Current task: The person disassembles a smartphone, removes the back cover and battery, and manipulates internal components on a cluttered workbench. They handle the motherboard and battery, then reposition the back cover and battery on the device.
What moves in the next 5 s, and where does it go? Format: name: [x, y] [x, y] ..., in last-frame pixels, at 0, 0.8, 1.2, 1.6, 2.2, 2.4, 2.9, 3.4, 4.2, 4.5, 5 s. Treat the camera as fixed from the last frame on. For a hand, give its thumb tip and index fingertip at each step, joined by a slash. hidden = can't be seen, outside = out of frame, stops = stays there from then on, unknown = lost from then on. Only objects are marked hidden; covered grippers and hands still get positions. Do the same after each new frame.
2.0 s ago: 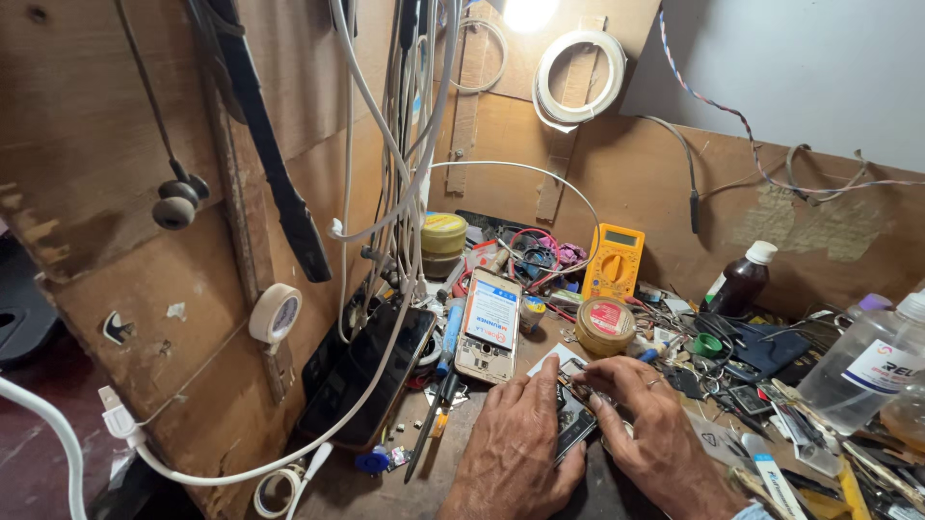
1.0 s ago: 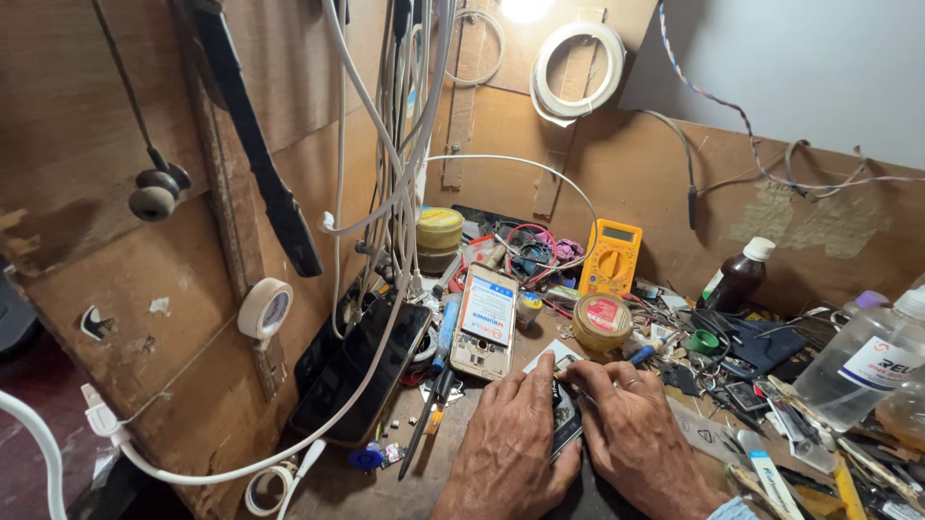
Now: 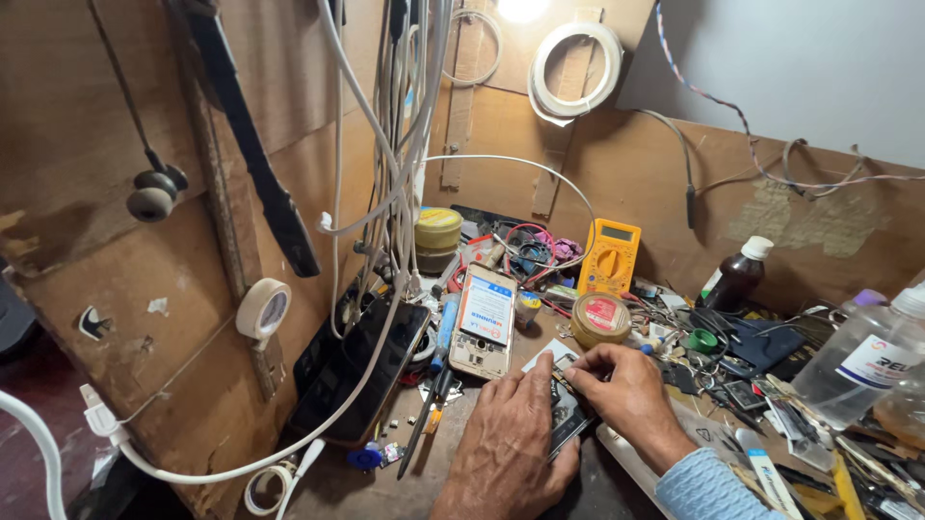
opened black smartphone with exposed board: [565, 410] [564, 412] [564, 413] [567, 415] [564, 415] [562, 415] [568, 412] [573, 410] [573, 424] [562, 437] [554, 442]
left hand: [570, 445]/[540, 355] [572, 448]/[541, 354] [572, 448]/[542, 355] [572, 449]/[541, 355] [572, 448]/[540, 353] [572, 450]/[540, 355] [570, 451]/[538, 357] [583, 454]/[537, 343] [562, 391]/[551, 352] [553, 399]/[554, 358] [546, 405]/[544, 369]
right hand: [570, 372]/[580, 371] [567, 367]/[580, 374] [565, 368]/[579, 376] [578, 365]/[588, 367] [577, 400]/[577, 365] [576, 402]/[575, 368] [599, 385]/[595, 361] [614, 394]/[619, 386] [609, 402]/[594, 398] [601, 384]/[607, 380] [571, 395]/[592, 387]

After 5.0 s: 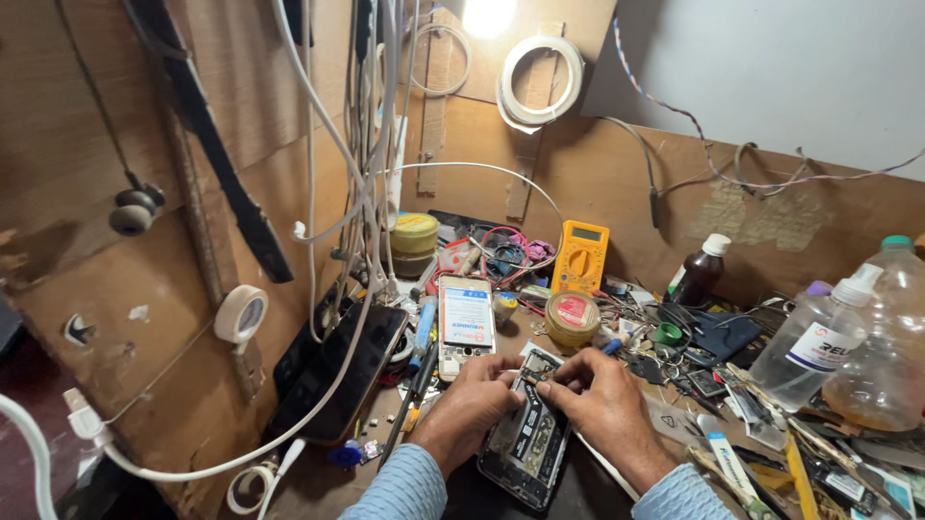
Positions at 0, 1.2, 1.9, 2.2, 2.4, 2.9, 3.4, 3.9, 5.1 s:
left hand: [520, 398]/[519, 365] [526, 372]/[535, 361] [527, 374]/[526, 361] [527, 375]/[529, 365] [527, 375]/[530, 368] [529, 374]/[530, 373] [529, 372]/[533, 370] [528, 374]/[526, 369] [521, 374]/[528, 369]

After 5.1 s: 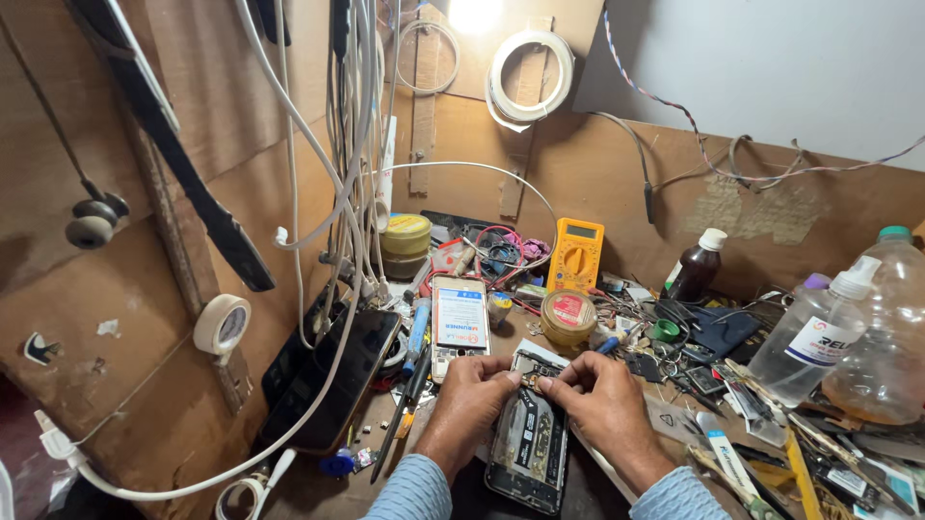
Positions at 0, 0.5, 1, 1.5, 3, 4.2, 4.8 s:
left hand: [518, 374]/[525, 369] [516, 378]/[523, 374] [509, 386]/[513, 380] [509, 383]/[509, 378] [504, 388]/[508, 390] [497, 384]/[507, 392] [500, 399]/[511, 392]
right hand: [544, 383]/[564, 389] [676, 383]/[677, 388] [643, 408]/[649, 394] [643, 404]/[658, 404] [627, 450]/[648, 455] [606, 479]/[634, 442] [605, 481]/[636, 440]

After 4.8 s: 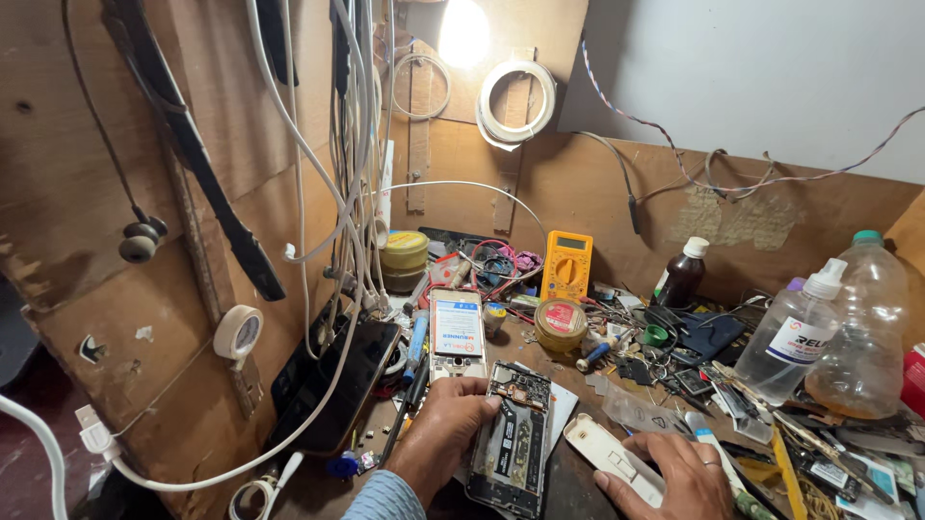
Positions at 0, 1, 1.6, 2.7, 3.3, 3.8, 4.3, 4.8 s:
opened black smartphone with exposed board: [513, 439] [517, 433] [526, 429] [524, 408] stops
white, blue and orange phone battery: [458, 328] [458, 328] [458, 328] [458, 328] [467, 325] [470, 329] [468, 328] [515, 334]
left hand: [497, 403]/[508, 395] [506, 386]/[516, 394] [479, 457]/[458, 420] [446, 346]/[459, 330] [452, 361]/[450, 310] [455, 361]/[451, 312] [457, 323]/[457, 297] [509, 334]/[501, 332]
right hand: [600, 479]/[629, 439] [490, 483]/[556, 413] [506, 470]/[578, 417] [486, 475]/[554, 406] [482, 470]/[552, 407] [481, 467]/[549, 408] [482, 468]/[551, 406] [524, 444]/[560, 414]

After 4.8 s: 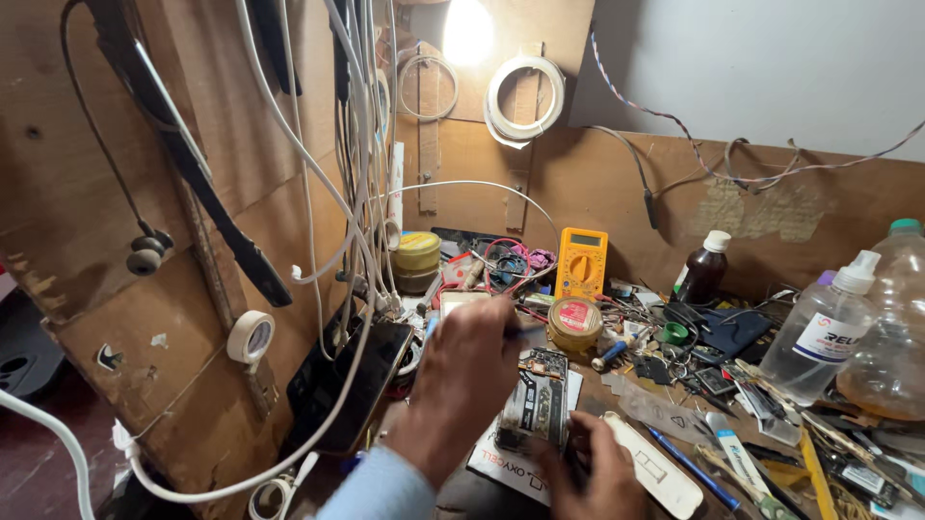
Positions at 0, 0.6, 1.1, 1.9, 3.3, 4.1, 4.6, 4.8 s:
opened black smartphone with exposed board: [538, 404] [538, 406] [539, 415] [515, 441] [540, 425] stops
white, blue and orange phone battery: [523, 335] [623, 416] [635, 429] [539, 405] [535, 422] stops
left hand: [519, 335]/[510, 333] [547, 452]/[518, 384] [549, 473]/[483, 381] [532, 482]/[476, 392] [540, 482]/[494, 414] [533, 485]/[497, 416] stops
right hand: [538, 444]/[575, 414] [652, 418]/[656, 396] [668, 433]/[677, 420] [569, 395]/[574, 381] [565, 412]/[597, 394] [587, 430]/[578, 391] [582, 442]/[569, 389] [593, 425]/[585, 388]

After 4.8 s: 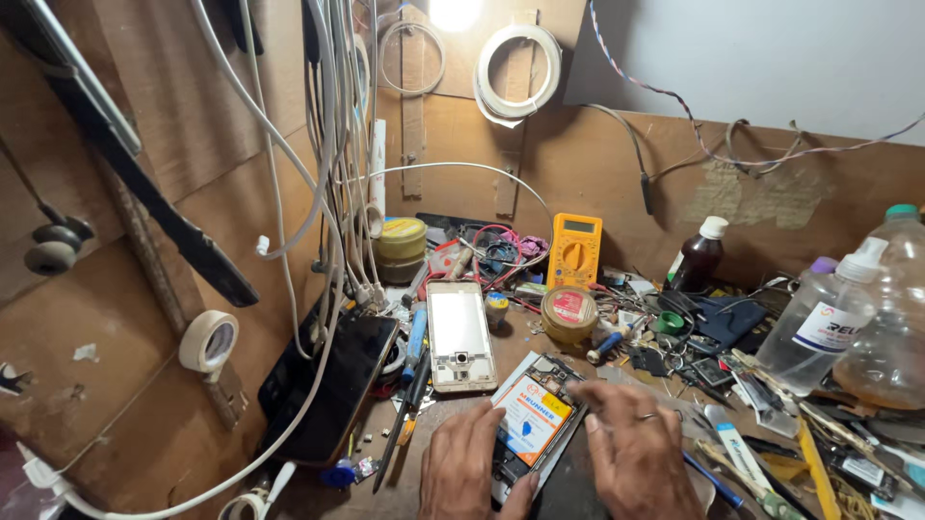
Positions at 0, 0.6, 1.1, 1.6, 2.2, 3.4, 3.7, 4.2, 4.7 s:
opened black smartphone with exposed board: [535, 426] [543, 417] [541, 416] [542, 416] [547, 402] [545, 407] [547, 405] [541, 406] [539, 405]
white, blue and orange phone battery: [530, 420] [537, 419] [537, 420] [538, 419] [536, 393] stops
left hand: [527, 481]/[492, 406] [544, 464]/[507, 394] [544, 467]/[510, 396] [545, 467]/[510, 396] [559, 477]/[556, 401] [553, 468]/[549, 406] [552, 471]/[547, 419] [551, 469]/[548, 412] [551, 470]/[548, 409]
right hand: [591, 421]/[583, 383] [573, 381]/[581, 384] [567, 385]/[580, 391] [567, 387]/[580, 393] [569, 393]/[583, 396] [590, 442]/[568, 390] [598, 414]/[583, 388] [588, 433]/[569, 394] [593, 429]/[572, 395]

